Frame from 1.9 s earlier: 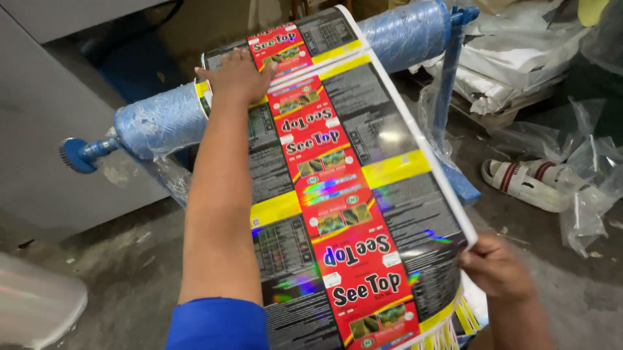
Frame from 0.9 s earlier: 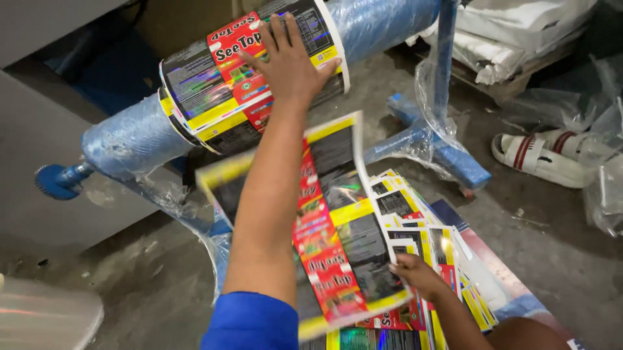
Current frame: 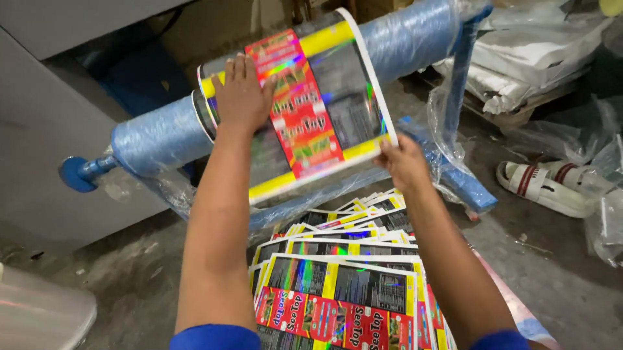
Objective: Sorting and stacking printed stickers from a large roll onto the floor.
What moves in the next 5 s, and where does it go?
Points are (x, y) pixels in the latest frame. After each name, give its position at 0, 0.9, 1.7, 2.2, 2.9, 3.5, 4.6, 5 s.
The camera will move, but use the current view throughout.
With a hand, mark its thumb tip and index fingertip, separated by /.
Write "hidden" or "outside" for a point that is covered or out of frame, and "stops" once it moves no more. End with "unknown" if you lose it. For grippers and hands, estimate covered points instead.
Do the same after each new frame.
roll of printed sticker sheets: (282, 83) (282, 69) (289, 91) (279, 81) (279, 70) (284, 73) (281, 91) (286, 86)
SeeTop sticker sheet: (302, 112) (334, 209) (345, 283) (324, 307) (324, 307) (324, 307) hidden hidden
SeeTop sticker sheet: hidden hidden (295, 61) (285, 85) (318, 176) (337, 202) (348, 314) (340, 308)
left hand: (275, 76)/(247, 54) (273, 68)/(245, 49) (270, 66)/(247, 54) (267, 100)/(242, 79) (264, 66)/(240, 48) (291, 60)/(261, 42) (253, 62)/(229, 60) (280, 91)/(250, 81)
right hand: (384, 141)/(381, 140) (427, 216)/(421, 210) (392, 260)/(388, 256) (367, 103)/(364, 103) (388, 204)/(384, 199) (425, 235)/(420, 233) (387, 258)/(385, 247) (381, 89)/(374, 91)

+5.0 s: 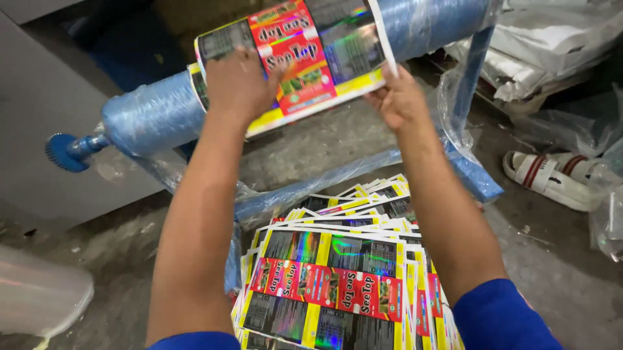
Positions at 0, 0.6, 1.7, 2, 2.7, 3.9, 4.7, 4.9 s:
roll of printed sticker sheets: (287, 58) (281, 53) (285, 48) (292, 43) (285, 48) hidden hidden hidden
SeeTop sticker sheet: (297, 58) (324, 147) (332, 166) (329, 168) (324, 269) stops
left hand: (281, 64)/(249, 52) (265, 36)/(240, 18) (373, 35)/outside (376, 33)/outside (275, 21)/(247, 28) outside outside outside
right hand: (388, 68)/(379, 70) (413, 201)/(405, 190) (394, 203)/(388, 204) (385, 215)/(380, 215) (364, 113)/(350, 113) outside/(364, 312) (385, 341)/(375, 304) (392, 324)/(385, 294)

